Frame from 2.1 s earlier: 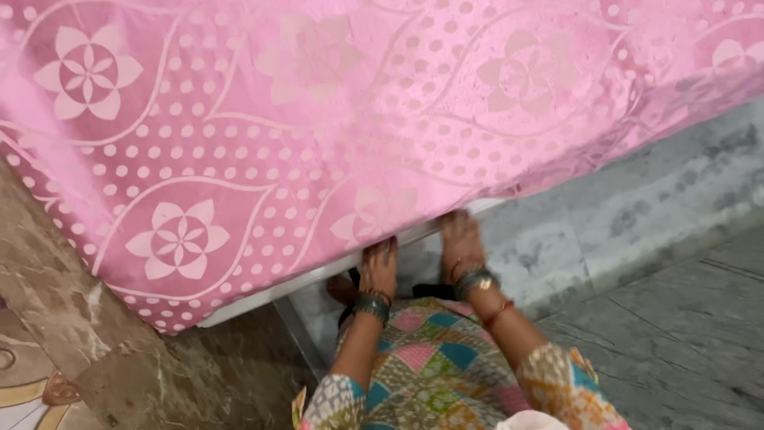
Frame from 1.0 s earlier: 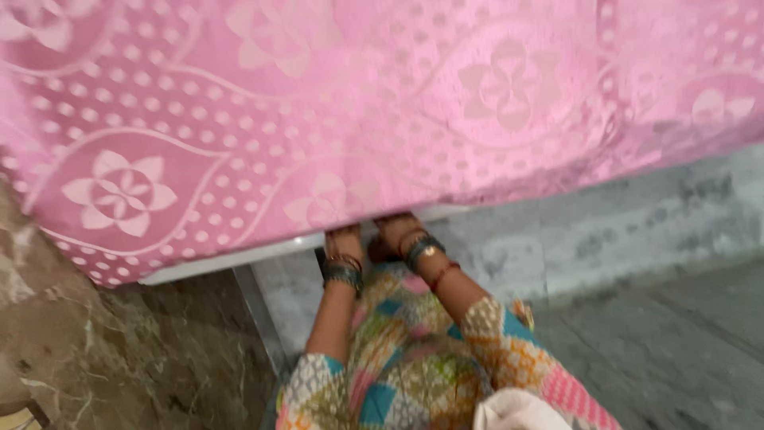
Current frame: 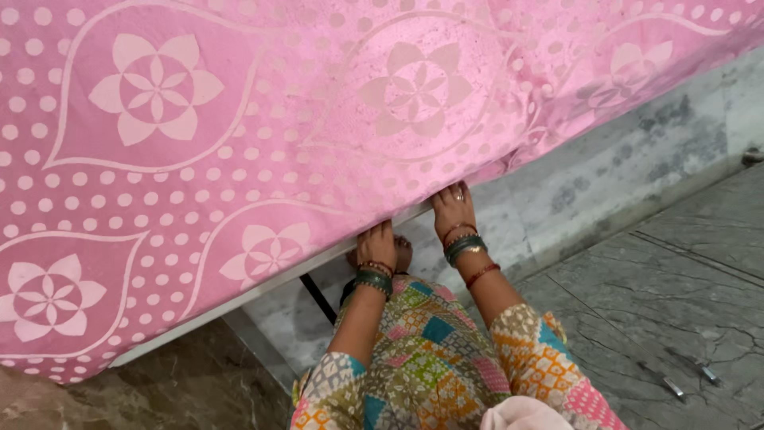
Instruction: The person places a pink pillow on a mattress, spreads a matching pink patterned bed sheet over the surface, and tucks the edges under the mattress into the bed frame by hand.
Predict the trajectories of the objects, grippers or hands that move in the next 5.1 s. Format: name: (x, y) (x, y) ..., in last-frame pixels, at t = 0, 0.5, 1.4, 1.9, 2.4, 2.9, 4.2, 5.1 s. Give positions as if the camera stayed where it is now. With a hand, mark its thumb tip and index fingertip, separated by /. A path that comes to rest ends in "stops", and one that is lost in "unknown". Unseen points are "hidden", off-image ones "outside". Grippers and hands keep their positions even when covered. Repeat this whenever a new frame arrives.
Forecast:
pink patterned bed sheet: (281, 134) (280, 141) (295, 142) (294, 139) (280, 144) (286, 147) (382, 81) (386, 108)
left hand: (391, 233)/(387, 214) (398, 246)/(392, 213) (413, 208)/(411, 196) (416, 210)/(409, 184) (352, 260)/(348, 234) (356, 226)/(350, 216) (466, 195)/(461, 164) (462, 178)/(452, 165)
right hand: (441, 204)/(437, 188) (446, 214)/(440, 190) (431, 197)/(424, 177) (420, 193)/(418, 171) (418, 234)/(405, 207) (397, 219)/(387, 202) (520, 174)/(510, 150) (513, 147)/(510, 136)

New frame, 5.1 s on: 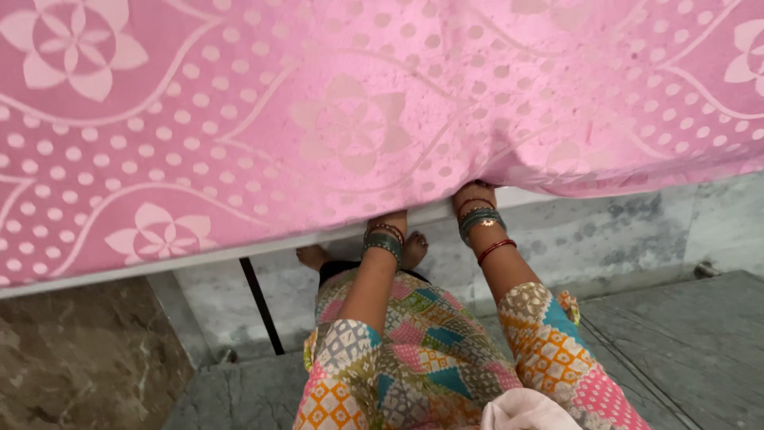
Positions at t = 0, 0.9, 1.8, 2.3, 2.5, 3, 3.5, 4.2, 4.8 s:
pink patterned bed sheet: (346, 113) (343, 115) (367, 94) (389, 107) (386, 109) (376, 111) (397, 85) (391, 63) (423, 54)
left hand: (400, 206)/(397, 190) (384, 205)/(380, 201) (388, 208)/(385, 195) (451, 212)/(461, 181) (456, 211)/(461, 178) (458, 201)/(463, 171) (491, 211)/(502, 189) (476, 194)/(493, 165) (474, 203)/(489, 169)
right hand: (460, 190)/(462, 177) (410, 208)/(406, 192) (424, 250)/(408, 195) (530, 206)/(527, 181) (529, 193)/(528, 173) (518, 183)/(521, 171) (518, 213)/(523, 178) (511, 178)/(512, 158) (504, 175)/(504, 153)

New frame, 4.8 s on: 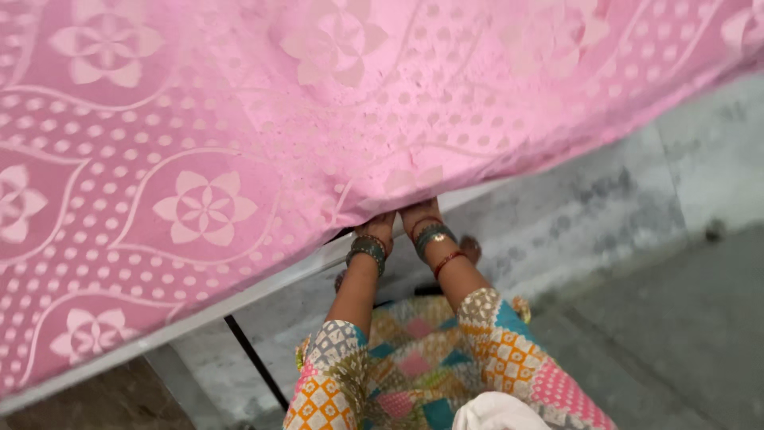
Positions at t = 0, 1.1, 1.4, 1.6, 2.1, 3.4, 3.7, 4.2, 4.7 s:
pink patterned bed sheet: (292, 129) (380, 86) (375, 87) (373, 81) (358, 82) (369, 85) (372, 87) (374, 79) (390, 69)
left hand: (386, 238)/(392, 204) (432, 208)/(434, 185) (434, 193)/(430, 178) (434, 187)/(428, 172) (444, 195)/(436, 179) (470, 192)/(465, 179) (464, 180)/(458, 173) (497, 205)/(497, 172) (507, 188)/(506, 166)
right hand: (401, 207)/(399, 187) (471, 191)/(458, 175) (472, 188)/(457, 174) (473, 187)/(460, 175) (467, 185)/(451, 162) (498, 193)/(486, 181) (493, 186)/(481, 175) (494, 187)/(490, 179) (542, 169)/(532, 153)

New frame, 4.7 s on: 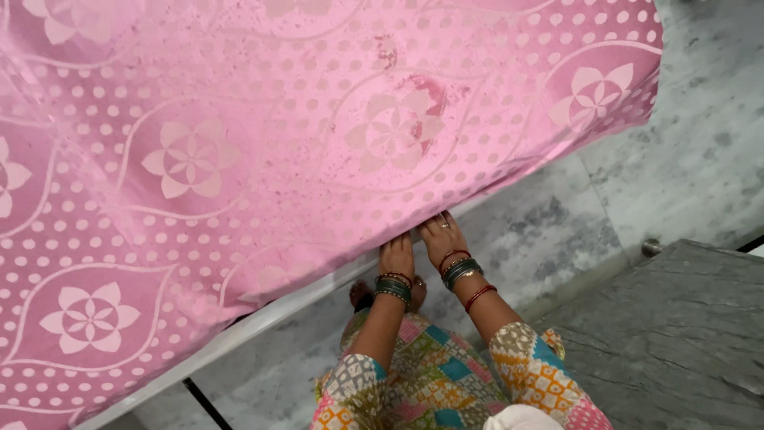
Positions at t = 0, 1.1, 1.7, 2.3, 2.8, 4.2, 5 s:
pink patterned bed sheet: (275, 155) (290, 149) (288, 157) (294, 144) (259, 131) (305, 137) (315, 119)
left hand: (408, 249)/(405, 229) (406, 234)/(399, 215) (431, 226)/(420, 205) (428, 212)/(423, 198) (429, 212)/(420, 192) (458, 197)/(453, 185) (483, 212)/(479, 185)
right hand: (429, 235)/(420, 219) (435, 222)/(413, 208) (476, 219)/(448, 200) (463, 203)/(445, 190) (461, 203)/(431, 182) (484, 196)/(468, 182) (543, 171)/(530, 149)

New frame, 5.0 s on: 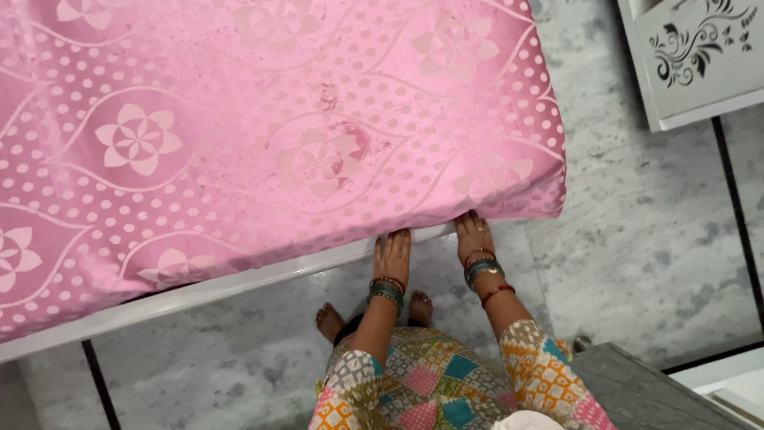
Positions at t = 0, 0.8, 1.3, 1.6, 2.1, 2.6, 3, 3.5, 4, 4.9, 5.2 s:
pink patterned bed sheet: (269, 134) (277, 119) (286, 120) (289, 119) (287, 111) (270, 114) (256, 119) (268, 97) (314, 129) (327, 123) (341, 126)
left hand: (402, 255)/(403, 230) (401, 244)/(401, 226) (401, 249)/(405, 226) (399, 249)/(403, 228) (396, 238)/(399, 225) (384, 268)/(391, 247) (366, 246)/(371, 225) (364, 254)/(377, 225) (423, 240)/(437, 213) (437, 238)/(442, 216) (444, 238)/(458, 220)
right hand: (464, 232)/(457, 210) (464, 226)/(455, 213) (438, 239)/(432, 220) (437, 241)/(432, 222) (429, 232)/(426, 223) (412, 253)/(408, 232) (402, 240)/(395, 222) (417, 254)/(400, 223) (458, 233)/(458, 208) (477, 233)/(469, 207) (482, 226)/(478, 205)

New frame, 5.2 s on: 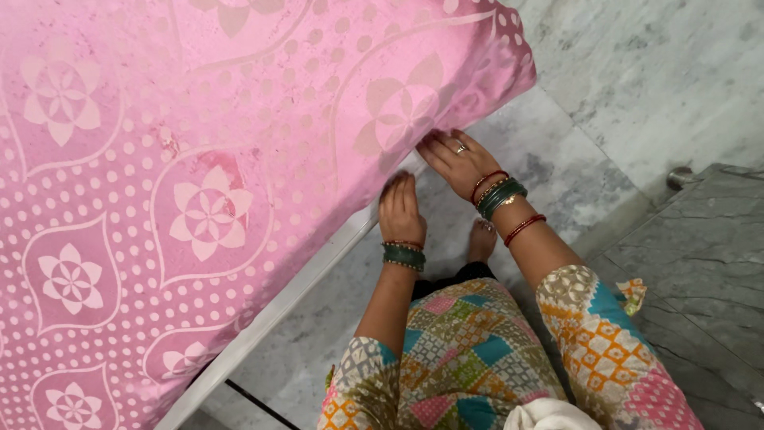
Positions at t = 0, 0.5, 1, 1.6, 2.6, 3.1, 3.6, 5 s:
pink patterned bed sheet: (203, 170) (209, 157) (213, 169) (218, 163) (248, 138) (231, 152) (231, 133) (240, 121)
left hand: (407, 201)/(409, 174) (397, 200)/(394, 168) (415, 177)/(405, 160) (403, 196)/(394, 164) (444, 151)/(439, 121) (455, 164)/(445, 133) (462, 147)/(450, 120) (464, 133)/(451, 102)
right hand: (441, 166)/(421, 144) (435, 161)/(418, 142) (415, 157)/(409, 144) (424, 168)/(409, 151) (480, 96)/(473, 82) (518, 125)/(484, 104) (498, 105)/(473, 84) (491, 58)/(478, 51)

